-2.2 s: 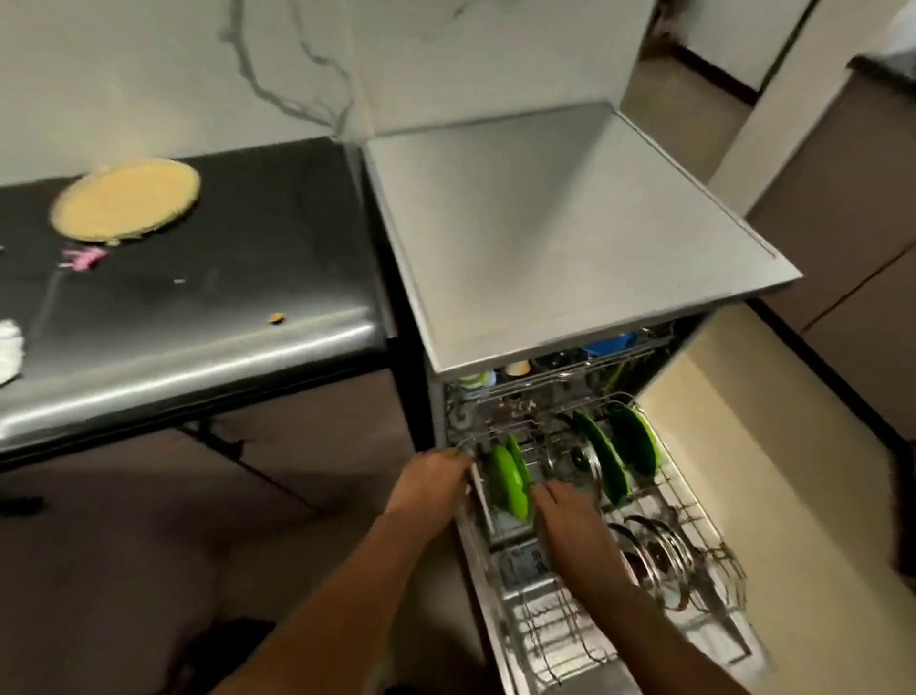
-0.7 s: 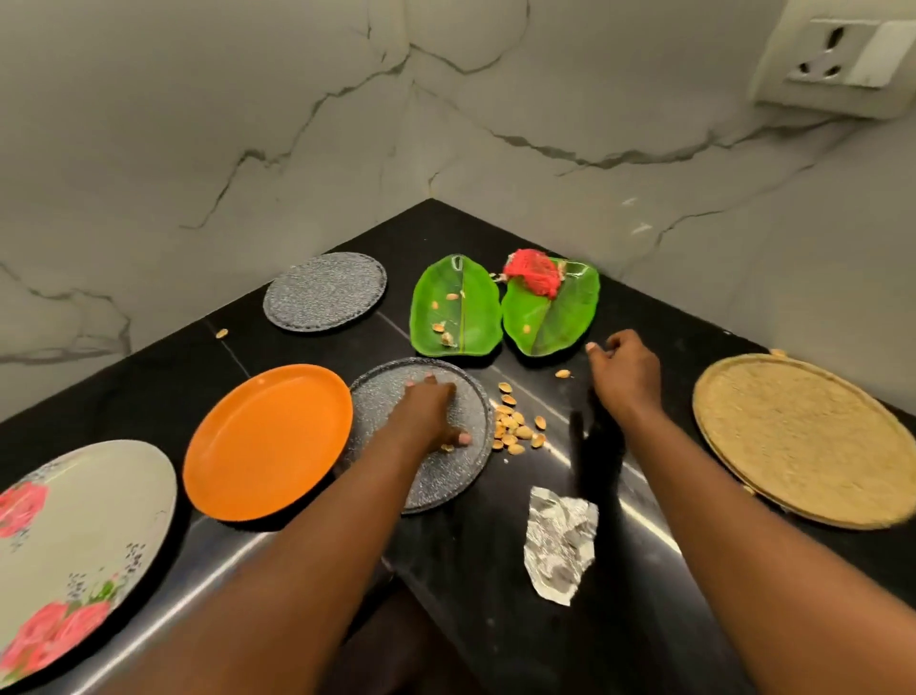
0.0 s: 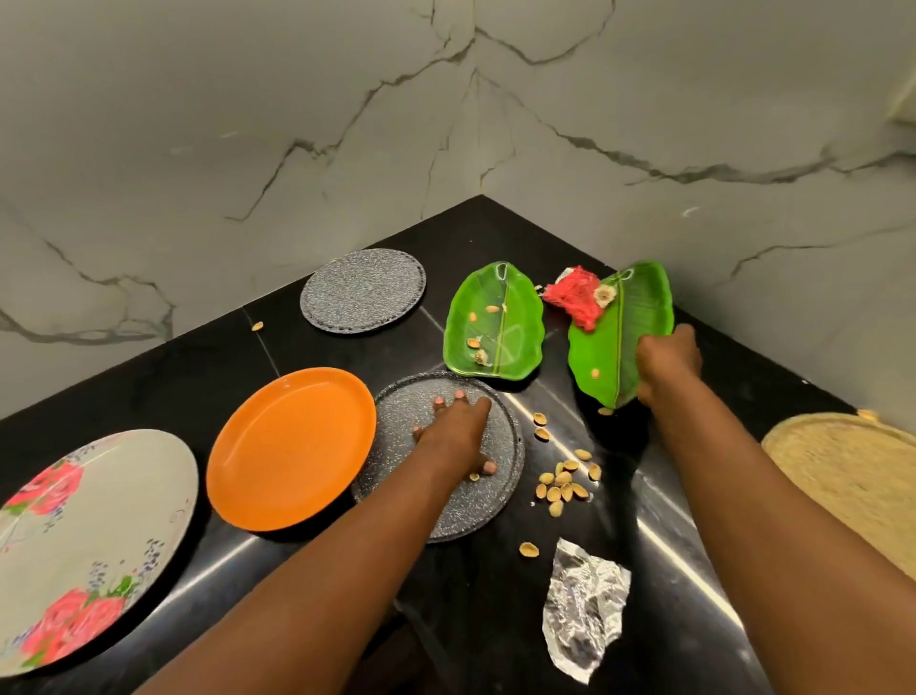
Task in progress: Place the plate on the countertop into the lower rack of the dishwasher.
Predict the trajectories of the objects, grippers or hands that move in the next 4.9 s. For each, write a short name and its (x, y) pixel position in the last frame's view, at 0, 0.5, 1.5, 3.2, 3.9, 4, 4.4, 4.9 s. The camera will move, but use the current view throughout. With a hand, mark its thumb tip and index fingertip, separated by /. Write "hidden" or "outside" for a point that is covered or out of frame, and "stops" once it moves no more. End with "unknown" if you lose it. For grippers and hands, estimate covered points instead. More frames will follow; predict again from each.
green leaf-shaped plate: (620, 334) (741, 415) hidden outside outside stops
left hand: (487, 470)/(480, 414) (492, 431)/(478, 418) outside outside outside outside outside outside
right hand: (655, 342)/(666, 337) (798, 465)/(795, 431) unknown

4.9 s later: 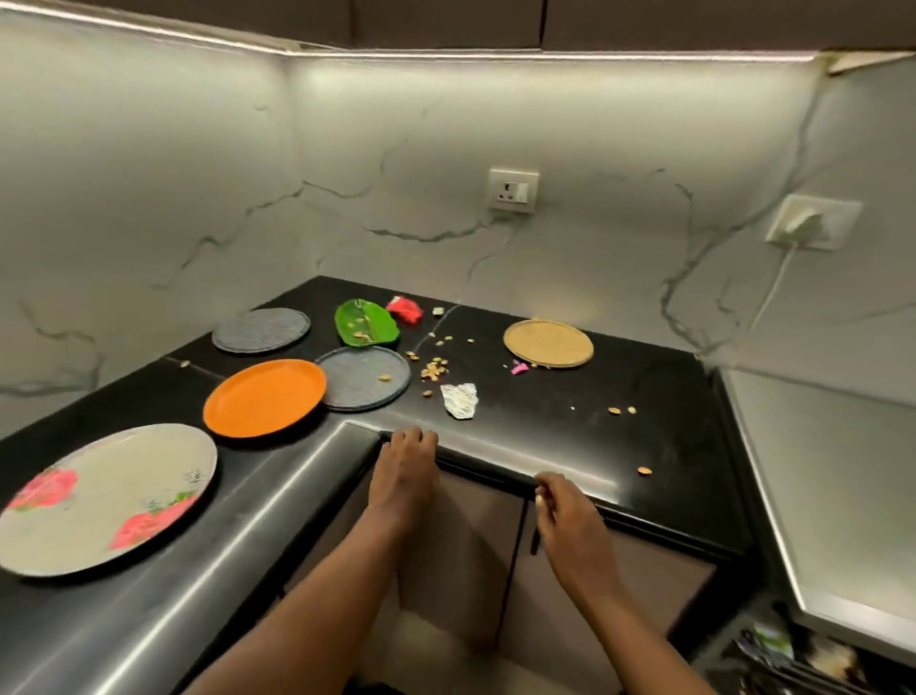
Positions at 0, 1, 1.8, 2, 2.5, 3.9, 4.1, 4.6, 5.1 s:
green leaf-shaped plate: (365, 322) (365, 322) (376, 324) (379, 325) (421, 282) outside outside outside outside
left hand: (424, 452)/(432, 442) (385, 396)/(370, 368) (382, 396)/(371, 366) (383, 397)/(371, 364) (384, 393)/(371, 367) outside outside outside outside
right hand: (539, 501)/(534, 485) (418, 327)/(420, 330) (396, 320)/(396, 320) (392, 331)/(397, 321) (446, 291)/(441, 280) outside outside outside outside

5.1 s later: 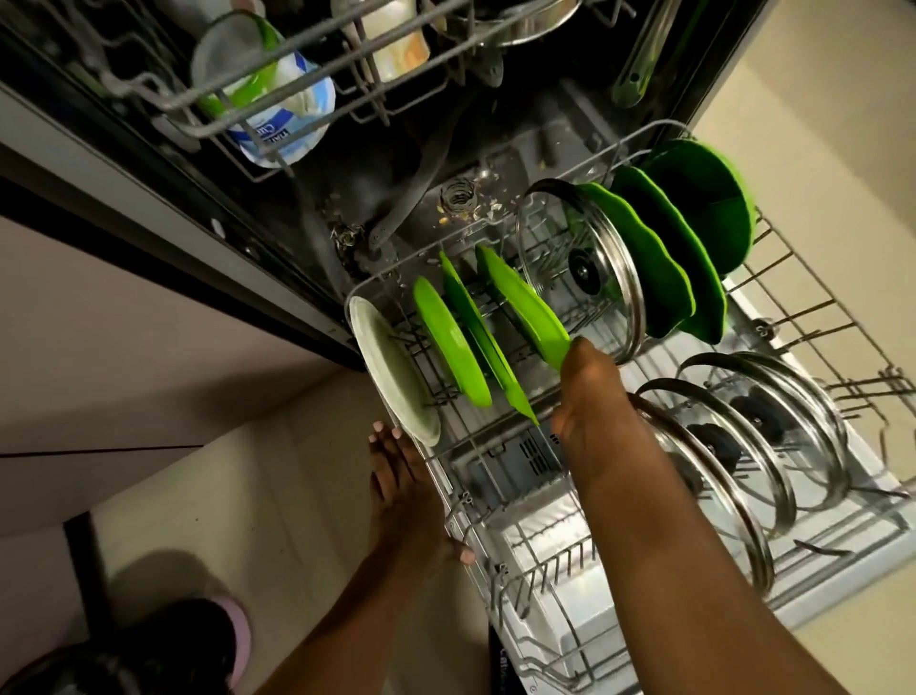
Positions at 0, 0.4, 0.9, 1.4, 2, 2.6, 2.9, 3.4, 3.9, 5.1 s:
green leaf-shaped plate: (525, 305) (503, 286) (506, 316) (497, 304) (510, 321) stops
left hand: (483, 554)/(391, 432) (480, 552)/(391, 434) (481, 556)/(391, 435) (475, 541)/(389, 432) (140, 667)/(186, 543) unknown
right hand: (575, 343)/(551, 352) (519, 311)/(533, 284) (533, 347)/(534, 322) (516, 345)/(526, 342) (450, 688)/(423, 582) unknown

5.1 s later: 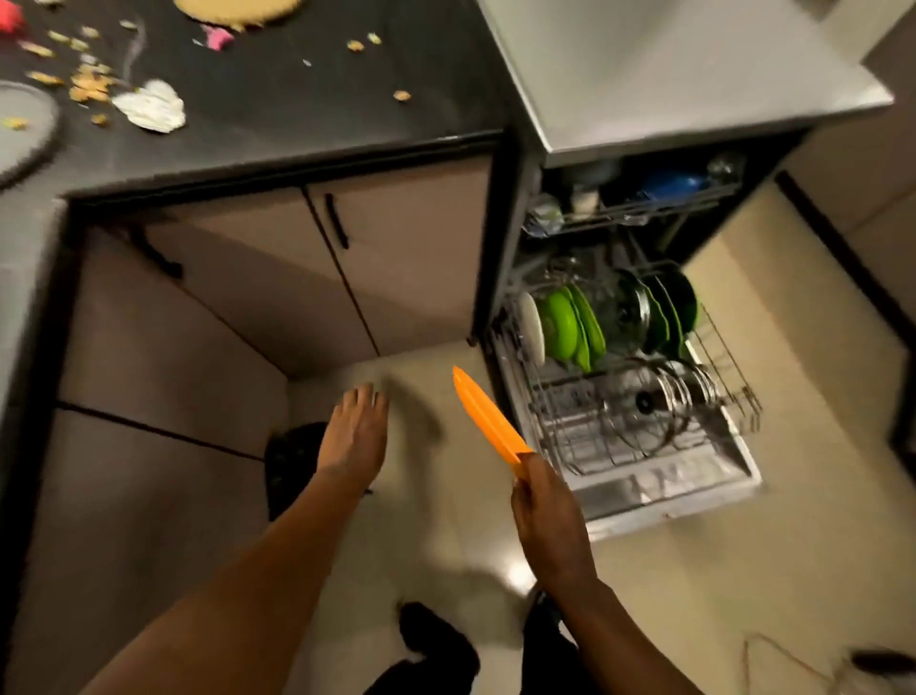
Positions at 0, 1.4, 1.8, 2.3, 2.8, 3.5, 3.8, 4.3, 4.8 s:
orange plate: (491, 418) (578, 403) (582, 411) stops
gray speckled rimmed plate: (20, 129) (20, 129) (20, 129) (20, 129) (20, 129) (20, 129) (20, 129) (20, 129) outside
left hand: (374, 437)/(378, 404) (561, 456)/(554, 408) (558, 440)/(551, 405) (494, 382)/(488, 358) (166, 334)/(137, 299) outside outside outside outside
right hand: (515, 479)/(516, 470) (589, 440)/(587, 434) (612, 469)/(617, 445) (577, 417)/(570, 388) (348, 389)/(316, 345) (58, 161)/(26, 133) (45, 104)/(15, 78) (35, 89)/(51, 77) (18, 67)/(47, 85)

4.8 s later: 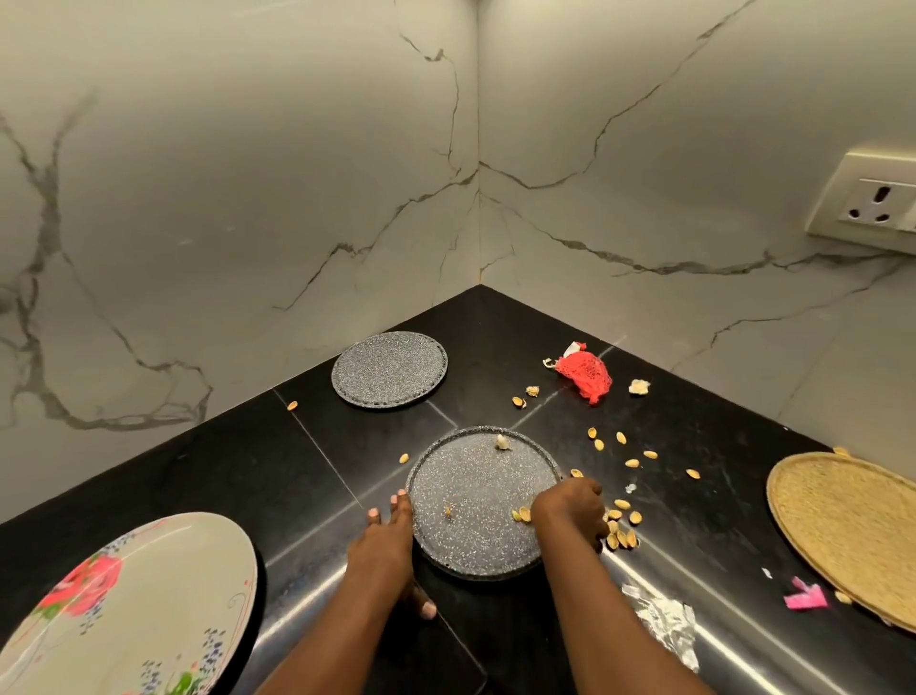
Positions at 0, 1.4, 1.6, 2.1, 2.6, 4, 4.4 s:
left hand: (421, 596)/(402, 484) outside outside unknown

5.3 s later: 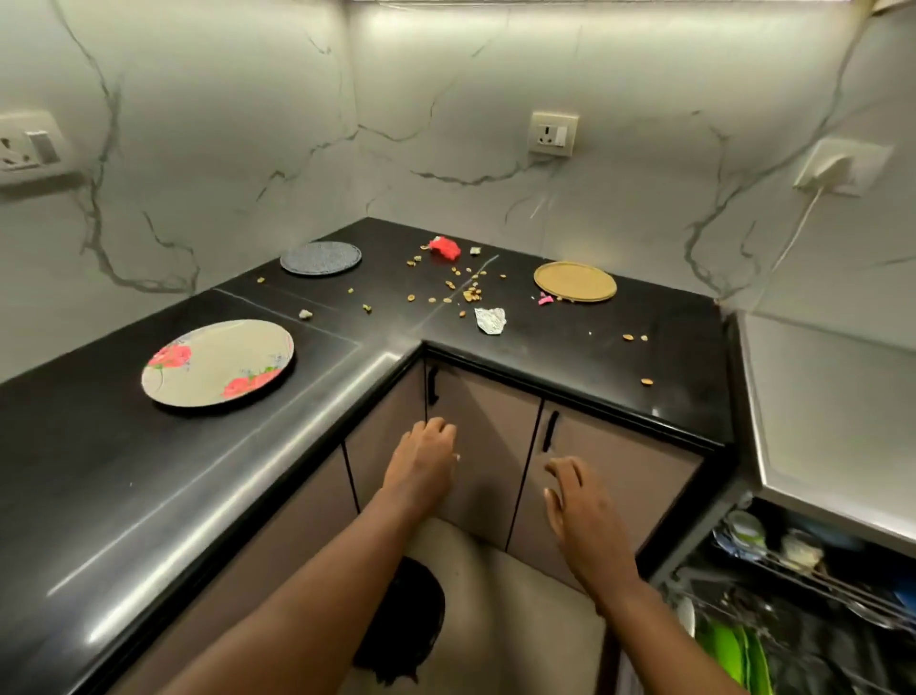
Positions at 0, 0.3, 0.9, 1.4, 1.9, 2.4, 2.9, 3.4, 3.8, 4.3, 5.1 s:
tan speckled plate: (575, 281) (575, 281) (575, 281) (575, 281) (572, 286) (589, 267) (723, 295) (830, 493) outside outside outside
left hand: (460, 448)/(455, 431) (501, 378)/(487, 356) (545, 296)/(526, 289) (534, 299)/(528, 277) (524, 318)/(528, 298) (530, 298)/(530, 281) (627, 366)/(638, 351) (669, 560)/(681, 541) outside/(648, 672) outside outside
right hand: (546, 502)/(544, 475) (564, 390)/(562, 371) (603, 307)/(605, 296) (608, 279)/(620, 282) (603, 292)/(615, 298) (610, 275)/(619, 266) (753, 335)/(770, 327) (867, 575)/(898, 572) outside outside outside

